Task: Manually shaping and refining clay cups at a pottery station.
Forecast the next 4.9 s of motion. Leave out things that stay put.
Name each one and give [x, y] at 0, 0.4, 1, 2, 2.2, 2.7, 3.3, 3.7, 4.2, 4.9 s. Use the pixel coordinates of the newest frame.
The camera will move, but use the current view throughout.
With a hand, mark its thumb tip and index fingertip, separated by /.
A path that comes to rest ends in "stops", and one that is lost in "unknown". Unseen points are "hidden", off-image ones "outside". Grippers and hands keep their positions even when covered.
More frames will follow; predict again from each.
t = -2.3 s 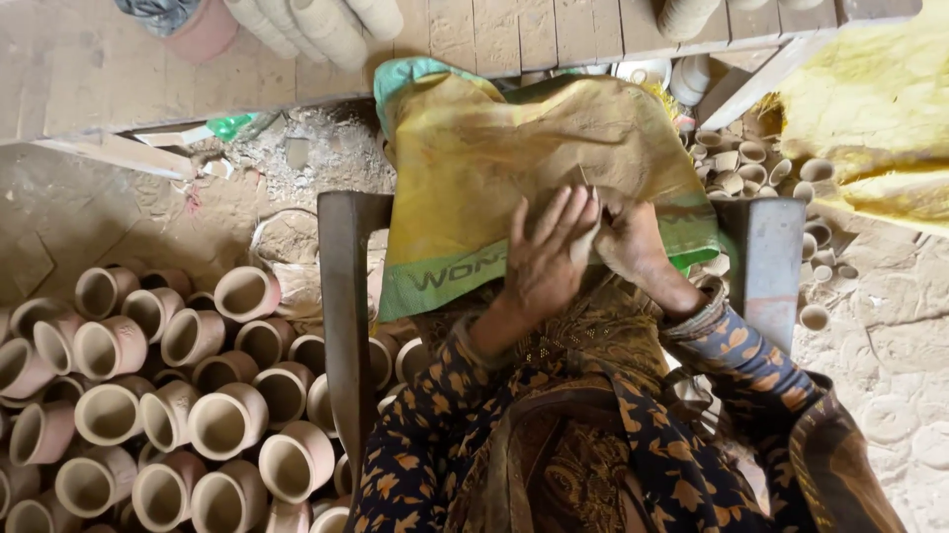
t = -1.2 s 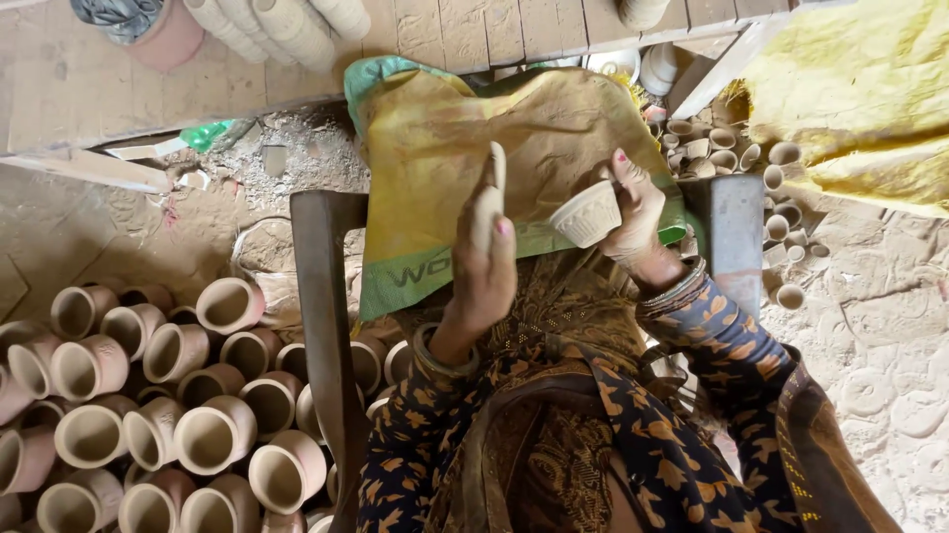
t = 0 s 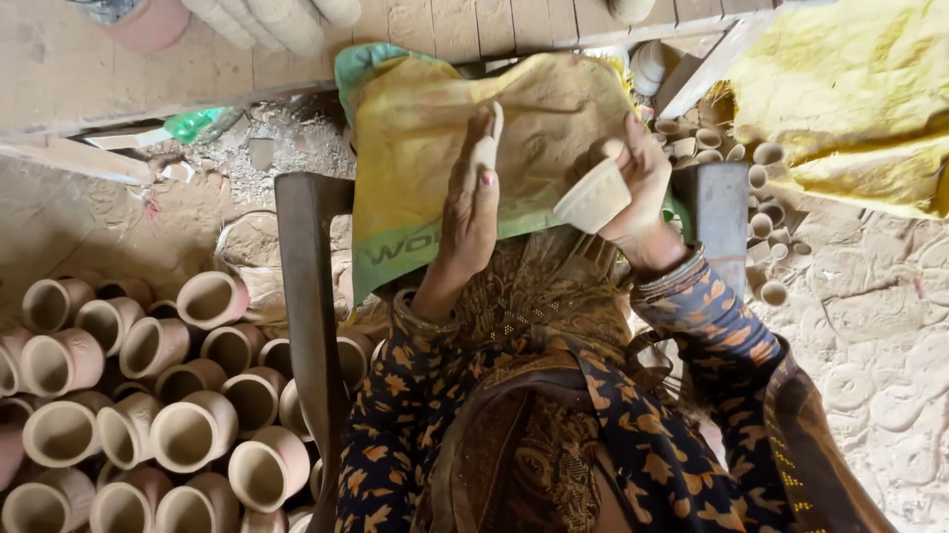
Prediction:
small ribbed clay cup: [595, 197] [613, 185] hidden [597, 174] [598, 178] [587, 186] [574, 195] [565, 201] [589, 200] [565, 204]
dusty piece of sandpaper: [485, 148] [522, 190] [600, 182] [567, 191] [575, 193] [588, 203] [579, 205] [527, 163] [573, 203] [534, 178]
left hand: [484, 176]/[485, 124] [525, 211]/[520, 155] [587, 193]/[587, 129] [574, 200]/[569, 157] [582, 206]/[580, 161] [594, 215]/[589, 176] [577, 206]/[572, 177] [533, 170]/[542, 141] [586, 209]/[579, 178] [545, 191]/[555, 165]
right hand: [635, 121]/[615, 170] [639, 126]/[625, 165] [646, 150]/[617, 145] [586, 205]/[586, 184] [589, 202]/[589, 186] [605, 210]/[591, 189] [589, 213]/[579, 203] [570, 231]/[569, 215] [588, 214]/[579, 208] [573, 228]/[566, 216]

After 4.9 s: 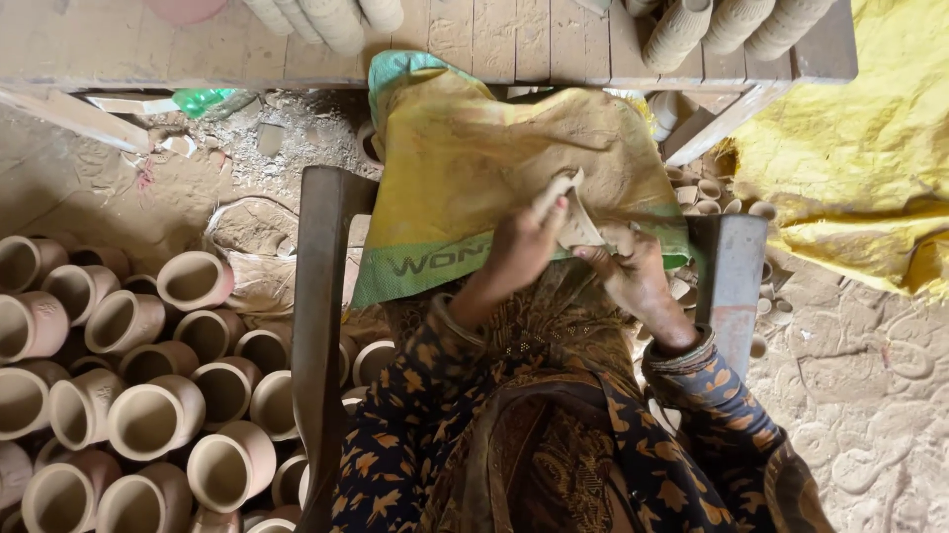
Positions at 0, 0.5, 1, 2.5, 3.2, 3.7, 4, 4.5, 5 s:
small ribbed clay cup: [580, 224] [588, 213] hidden [577, 224] [597, 240] [632, 206] [671, 196] [785, 13] outside
dusty piece of sandpaper: [555, 194] [539, 192] [605, 242] [535, 254] [538, 248] [410, 171] [252, 158] [278, 48] [383, 57]
left hand: [564, 208]/[576, 185] [545, 209]/[554, 178] [614, 254]/[617, 200] [531, 198]/[569, 205] [539, 199]/[572, 187] [375, 164]/[403, 118] [196, 155]/[219, 104] [225, 20]/[259, 2] [350, 24]/[374, 22]
right hand: [584, 247]/[580, 235] [591, 244]/[589, 224] [599, 249]/[593, 250] [567, 262]/[567, 235] [565, 267]/[614, 209] [592, 244]/[633, 197] [642, 225]/[684, 187] [778, 30]/[783, 30] [685, 47]/[714, 23]

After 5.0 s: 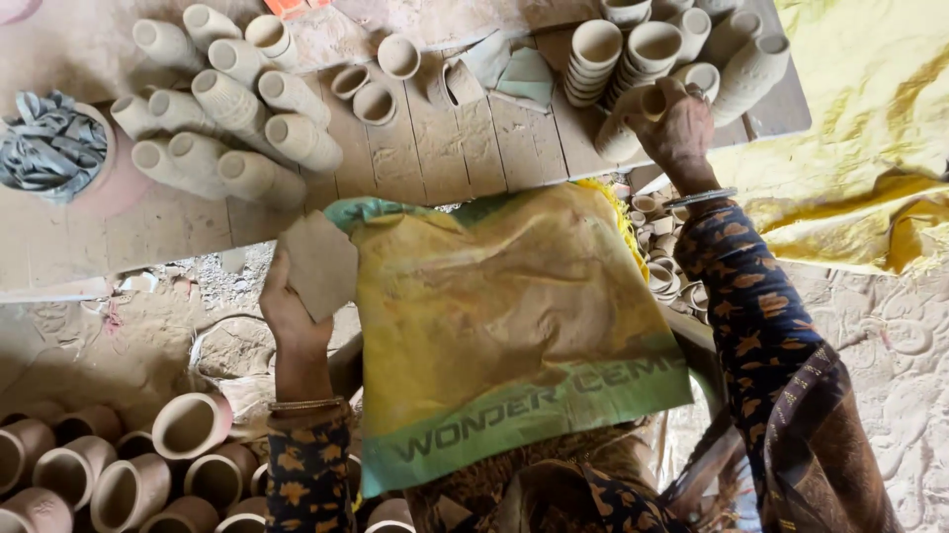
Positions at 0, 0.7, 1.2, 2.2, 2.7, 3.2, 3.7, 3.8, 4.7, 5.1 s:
small ribbed clay cup: [652, 102] [613, 108] stops
small ribbed clay cup: [463, 81] [463, 81] [494, 96] [516, 230] [502, 270] hidden hidden hidden hidden hidden
dusty piece of sandpaper: [320, 264] [463, 290] [433, 282] [387, 259] [446, 316] hidden hidden hidden hidden [521, 246]
left hand: [276, 254]/[297, 226] [473, 311]/[467, 262] [443, 306]/[432, 255] [406, 271]/[395, 234] [457, 313]/[424, 267] [533, 339]/[533, 299] [547, 295]/[539, 268] [525, 279]/[522, 247] [513, 258]/[528, 233] [518, 259]/[545, 233]
right hand: [629, 119]/[655, 89] [487, 123]/[496, 104] [512, 93]/[499, 91] [523, 161]/[471, 203] [512, 188]/[477, 243] [527, 275]/[528, 265] [521, 283]/[515, 275] [516, 290]/[520, 291] [532, 290]/[524, 274] [539, 296]/[539, 297]

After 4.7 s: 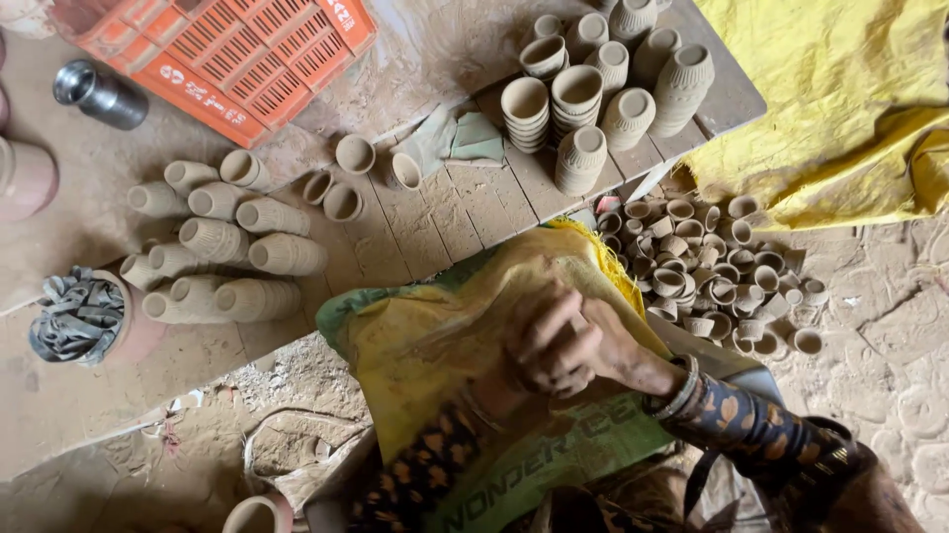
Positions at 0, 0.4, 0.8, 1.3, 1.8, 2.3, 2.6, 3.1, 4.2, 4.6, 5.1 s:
small ribbed clay cup: hidden hidden hidden hidden [568, 341] [567, 338] [567, 336] [604, 320] [577, 352] [597, 332] [595, 339]
dusty piece of sandpaper: hidden [530, 291] [551, 303] hidden hidden hidden hidden [584, 357] [534, 335] [579, 360] [580, 369]
left hand: [527, 302]/[540, 275] [528, 305]/[551, 275] [561, 331]/[570, 296] [556, 314]/[555, 281] [536, 308]/[556, 289] [584, 319]/[583, 285] [506, 283]/[505, 255] [594, 342]/[589, 317] [554, 369]/[564, 344] [599, 375]/[611, 362] [602, 367]/[599, 326]
right hand: [555, 328]/[546, 313] [564, 332]/[566, 332] [563, 336]/[569, 324] [576, 339]/[569, 333] [561, 342]/[568, 318] [564, 352]/[563, 336] [566, 314]/[548, 305] [600, 309]/[591, 292] [582, 328]/[569, 327] [621, 327]/[590, 309] [598, 309]/[579, 316]

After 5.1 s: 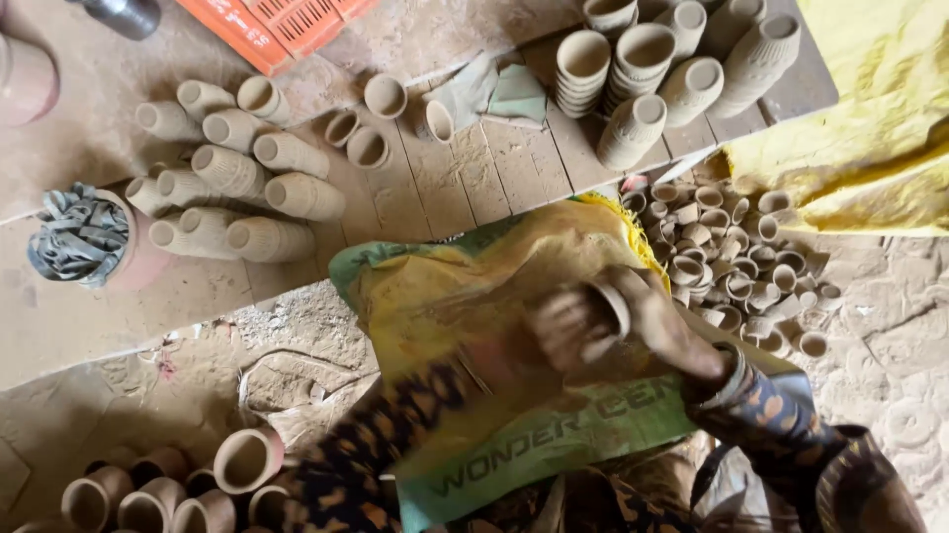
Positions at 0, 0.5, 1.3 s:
small ribbed clay cup: [612, 309] [627, 294] [593, 303]
dusty piece of sandpaper: [596, 341] [594, 314] [586, 334]
left hand: [620, 339]/[622, 297] [604, 338]/[618, 311] [601, 332]/[613, 308]
right hand: [618, 278]/[595, 283] [649, 298]/[616, 282] [598, 273]/[587, 258]

